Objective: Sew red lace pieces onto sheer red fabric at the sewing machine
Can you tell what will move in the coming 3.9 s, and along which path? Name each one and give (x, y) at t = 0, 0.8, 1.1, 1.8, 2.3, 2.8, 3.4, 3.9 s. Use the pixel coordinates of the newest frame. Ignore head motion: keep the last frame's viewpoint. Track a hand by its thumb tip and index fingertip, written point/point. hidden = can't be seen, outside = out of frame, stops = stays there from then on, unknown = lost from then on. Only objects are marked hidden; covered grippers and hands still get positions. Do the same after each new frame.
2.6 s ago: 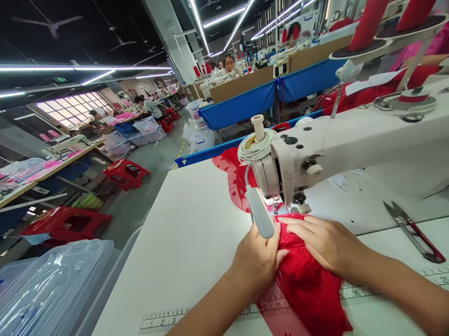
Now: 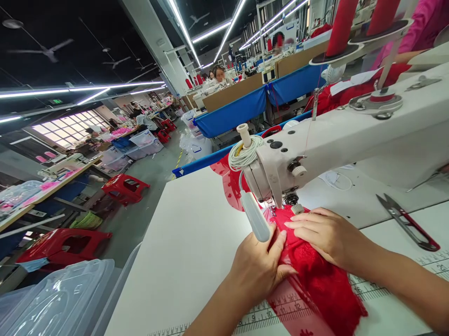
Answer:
red lace and sheer fabric piece: (316, 280) (309, 274) (306, 268) (310, 267) (311, 267) (305, 262) stops
left hand: (304, 276)/(285, 232) (299, 265)/(281, 224) (297, 264)/(279, 221) (306, 276)/(285, 235) (308, 279)/(286, 234) (300, 269)/(280, 227) (299, 267)/(284, 238) (305, 274)/(285, 233)
right hand: (307, 233)/(294, 239) (298, 225)/(289, 230) (293, 223)/(286, 226) (300, 229)/(294, 238) (302, 227)/(293, 233) (300, 220)/(295, 231) (299, 229)/(290, 237) (299, 230)/(295, 238)

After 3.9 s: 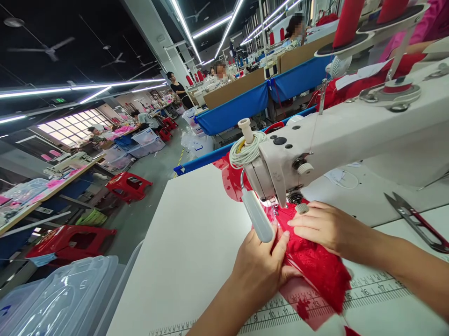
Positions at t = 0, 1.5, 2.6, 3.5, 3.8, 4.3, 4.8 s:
red lace and sheer fabric piece: (310, 260) (302, 250) (294, 246) (293, 239) (297, 241) (289, 221) (291, 222)
left hand: (309, 275)/(288, 232) (296, 256)/(282, 221) (292, 279)/(294, 288) (294, 262)/(291, 252) (267, 245)/(279, 253) unknown
right hand: (303, 230)/(298, 238) (300, 214)/(286, 219) (313, 227)/(299, 237) (304, 232)/(309, 239) (310, 231)/(304, 239) (307, 217)/(296, 214) (311, 212)/(304, 214)

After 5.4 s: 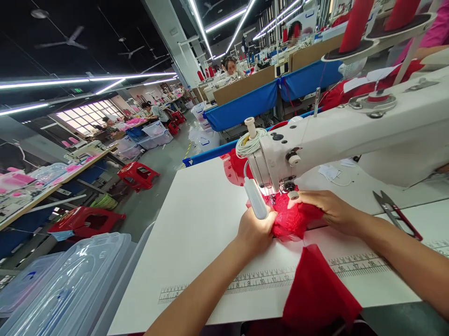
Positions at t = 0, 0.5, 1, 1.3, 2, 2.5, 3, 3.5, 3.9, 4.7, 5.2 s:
red lace and sheer fabric piece: (289, 216) (290, 230) (289, 231) (289, 232) (288, 228) (288, 228) (288, 226) (287, 225) (285, 221) (277, 206) (276, 208)
left hand: (269, 222)/(272, 228) (276, 221)/(279, 223) (269, 228)/(281, 217) (300, 261)/(286, 222) (291, 246)/(282, 222) (284, 234)/(277, 221) (298, 258)/(279, 217) (296, 254)/(278, 218) (294, 250)/(277, 211) (270, 211)/(275, 212) (273, 220)/(273, 220)
right hand: (301, 210)/(293, 212) (307, 216)/(300, 226) (296, 218)/(291, 220) (296, 220)/(294, 222) (296, 218)/(297, 223) (299, 215)/(300, 222) (300, 210)/(300, 222) (298, 206)/(297, 219) (302, 209)/(295, 217) (293, 205)/(291, 212) (292, 205)/(291, 215)

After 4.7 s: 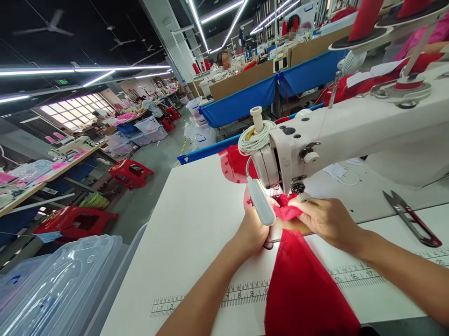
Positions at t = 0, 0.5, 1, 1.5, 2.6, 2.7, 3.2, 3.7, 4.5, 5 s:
red lace and sheer fabric piece: (282, 207) (281, 210) (281, 206) (281, 206) (285, 208) (285, 206) (289, 215) (287, 213) (284, 211) (283, 210)
left hand: (274, 214)/(280, 214) (277, 223)/(278, 224) (277, 221)/(278, 231) (277, 229)/(281, 232) (274, 219)/(264, 236) (274, 216)/(259, 232) (280, 235)/(292, 229) (315, 271)/(291, 234) (311, 265)/(282, 221) (314, 268)/(282, 222)
right hand: (300, 207)/(297, 214) (299, 208)/(297, 218) (303, 217)/(284, 214) (290, 218)/(289, 220) (310, 207)/(297, 208) (304, 206)/(297, 205) (318, 214)/(309, 224) (320, 216)/(309, 224) (312, 208)/(305, 218) (310, 206)/(295, 213)

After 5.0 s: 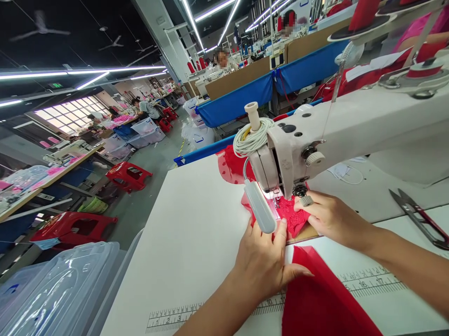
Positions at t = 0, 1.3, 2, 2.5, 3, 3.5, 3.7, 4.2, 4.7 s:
red lace and sheer fabric piece: (285, 213) (277, 205) (281, 208) (280, 209) (279, 207) (274, 204) (272, 204) (271, 202) (272, 200)
red lace and sheer fabric piece: (321, 299) (316, 295) (317, 291) (317, 291) (317, 291) (318, 286) (316, 285) (317, 283) (314, 282)
left hand: (320, 279)/(284, 226) (276, 217)/(282, 213) (277, 225)/(284, 231) (321, 273)/(289, 225) (325, 271)/(286, 220) (313, 256)/(280, 213) (311, 253)/(279, 210) (320, 264)/(285, 220) (315, 259)/(283, 217)
right hand: (313, 208)/(298, 215) (288, 212)/(288, 218) (305, 215)/(299, 225) (307, 214)/(302, 225) (302, 210)/(297, 221) (303, 206)/(292, 211) (305, 205)/(299, 215) (303, 212)/(290, 217) (303, 209)/(293, 218)

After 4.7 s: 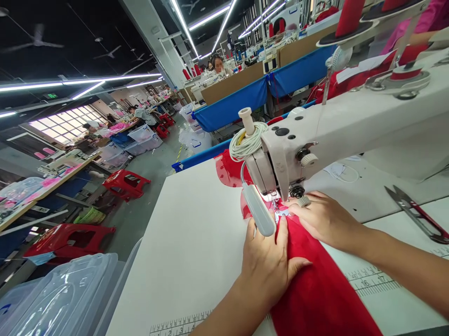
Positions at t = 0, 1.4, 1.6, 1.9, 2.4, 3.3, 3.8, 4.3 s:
red lace and sheer fabric piece: (270, 203) (242, 194) (242, 187) stops
red lace and sheer fabric piece: (317, 284) (289, 247) (299, 269) (312, 286) (314, 288) (314, 290) (315, 294) (326, 307)
red lace and sheer fabric piece: (229, 168) (221, 158) (227, 155) stops
left hand: (317, 260)/(283, 219) (237, 166)/(231, 161) (232, 164)/(228, 157) (241, 239)/(245, 222) (275, 305)/(276, 293) (312, 254)/(306, 266) (290, 248)/(283, 261) (301, 259)/(300, 263)
right hand: (302, 210)/(292, 219) (293, 202)/(288, 205) (294, 200)/(289, 201) (301, 202)/(297, 203) (322, 218)/(307, 214) (321, 226)/(324, 231) (321, 234)/(302, 228) (311, 235)/(299, 240)

